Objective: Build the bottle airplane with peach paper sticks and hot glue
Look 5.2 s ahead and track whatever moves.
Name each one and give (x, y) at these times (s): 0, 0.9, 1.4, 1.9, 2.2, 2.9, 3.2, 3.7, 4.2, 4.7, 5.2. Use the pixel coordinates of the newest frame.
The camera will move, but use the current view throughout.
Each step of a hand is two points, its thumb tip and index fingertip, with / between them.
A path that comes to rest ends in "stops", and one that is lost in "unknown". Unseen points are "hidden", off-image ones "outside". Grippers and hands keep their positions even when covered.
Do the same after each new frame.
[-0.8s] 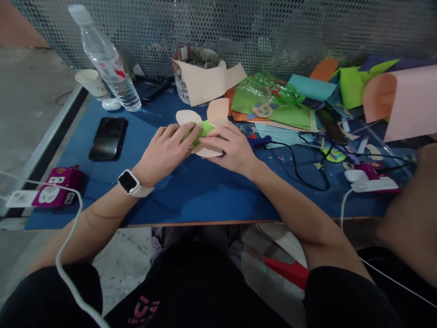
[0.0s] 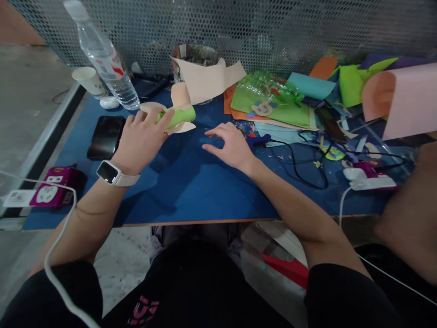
green paper-wrapped bottle airplane with peach wings: (171, 118) (181, 121) (159, 113) (157, 121) (157, 123) (150, 130) stops
left hand: (166, 130)/(174, 111) (175, 136)/(181, 113) (156, 126)/(158, 104) (155, 137)/(162, 112) (158, 149)/(174, 115) (182, 136)/(187, 130) (195, 137)/(195, 126) (185, 132)/(187, 112) (180, 135)/(189, 115) (185, 138)/(191, 126) (206, 151)/(208, 150)
right hand: (201, 146)/(203, 137) (194, 130)/(196, 138) (255, 89)/(245, 96) (251, 102)/(257, 114) (249, 123)/(248, 123) (231, 112)/(227, 114) (205, 137)/(197, 135) (199, 146)/(187, 131) (195, 154)/(183, 138) (200, 140)/(190, 135) (244, 111)/(244, 109)

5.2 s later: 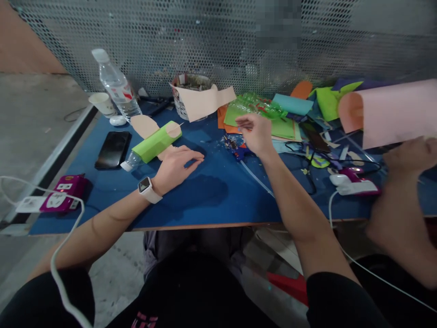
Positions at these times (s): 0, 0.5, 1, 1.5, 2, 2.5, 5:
green paper-wrapped bottle airplane with peach wings: (153, 146) (153, 146) (153, 146) (156, 136) (151, 135) (146, 139) (152, 139)
notched peach paper sheet: (203, 102) (203, 102) (203, 102) (203, 102) (196, 96) (186, 72) (100, 117)
left hand: (200, 159)/(203, 159) (204, 153)/(209, 144) (147, 52)/(146, 61) (171, 143)/(168, 115) (170, 133)/(175, 122) (180, 141)/(180, 139) (52, 104)/(71, 74)
right hand: (234, 126)/(234, 124) (234, 129)/(230, 131) (239, 125)/(239, 135) (232, 130)/(231, 123) (211, 103)/(203, 91) (223, 67)/(211, 45) (197, 100)/(199, 97)

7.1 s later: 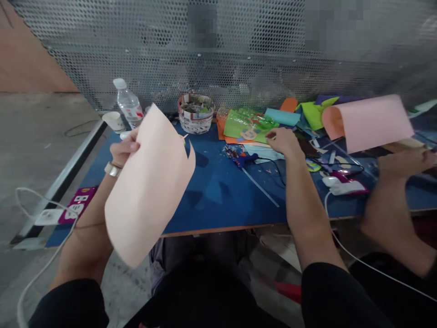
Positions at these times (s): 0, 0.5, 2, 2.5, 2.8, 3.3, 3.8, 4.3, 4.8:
notched peach paper sheet: (150, 185) (188, 208) (198, 200) stops
scissors with yellow and red handles: hidden hidden hidden hidden (196, 111) (205, 99) (209, 98) (219, 122) (223, 121)
woven newspaper basket: (196, 114) (196, 114) (196, 114) (196, 114) (196, 114) (196, 106) (196, 107) (195, 117) (204, 116)
left hand: (138, 140)/(142, 140) (186, 182)/(188, 177) (172, 153)/(169, 147) (209, 183)/(211, 169) (209, 183)/(210, 165) (208, 183)/(208, 169) stops
right hand: (269, 140)/(266, 138) (252, 145)/(251, 144) (207, 153)/(207, 149) unknown

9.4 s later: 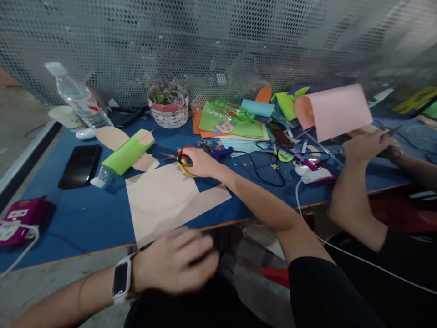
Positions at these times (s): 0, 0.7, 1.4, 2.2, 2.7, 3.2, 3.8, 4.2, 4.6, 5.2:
notched peach paper sheet: (166, 200) (170, 197) (163, 206) (163, 150) (171, 141) (168, 146) (163, 141) (157, 137) (113, 99) (135, 111)
scissors with yellow and red handles: (180, 160) (179, 167) (187, 165) (209, 139) (217, 134) (214, 134) (220, 133) (211, 136) (188, 161) (186, 164)
left hand: (203, 246)/(218, 237) (185, 231)/(187, 198) (158, 236)/(172, 231) (146, 149)/(128, 126) (174, 163)/(177, 148) (158, 151)/(160, 152) unknown
right hand: (179, 169)/(185, 163) (177, 182)/(184, 167) (173, 175)/(183, 173) (185, 144)/(199, 145) (195, 134)/(208, 138) (191, 138)/(205, 141) (195, 136)/(209, 140) (188, 139)/(202, 143) (174, 171)/(187, 171) (172, 174)/(187, 175)

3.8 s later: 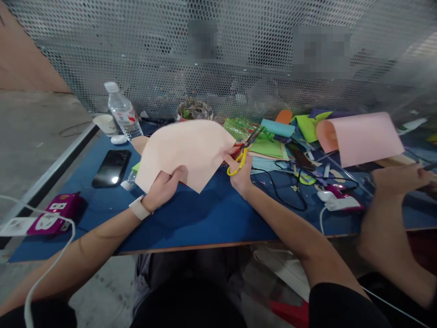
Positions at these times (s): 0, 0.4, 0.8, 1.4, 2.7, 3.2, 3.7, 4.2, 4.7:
notched peach paper sheet: (186, 151) (182, 147) (150, 111) (167, 123) (164, 124) (173, 124) (172, 124) (176, 128) (177, 128)
scissors with yellow and red handles: (244, 150) (235, 152) (212, 174) (209, 176) (207, 175) stops
right hand: (220, 150)/(231, 155) (213, 153)/(224, 157) (199, 183)/(208, 183) (196, 185)/(207, 187) (194, 184)/(205, 187) (195, 181)/(206, 188) (194, 184)/(205, 187) (193, 180)/(204, 189) (193, 184)/(204, 188)

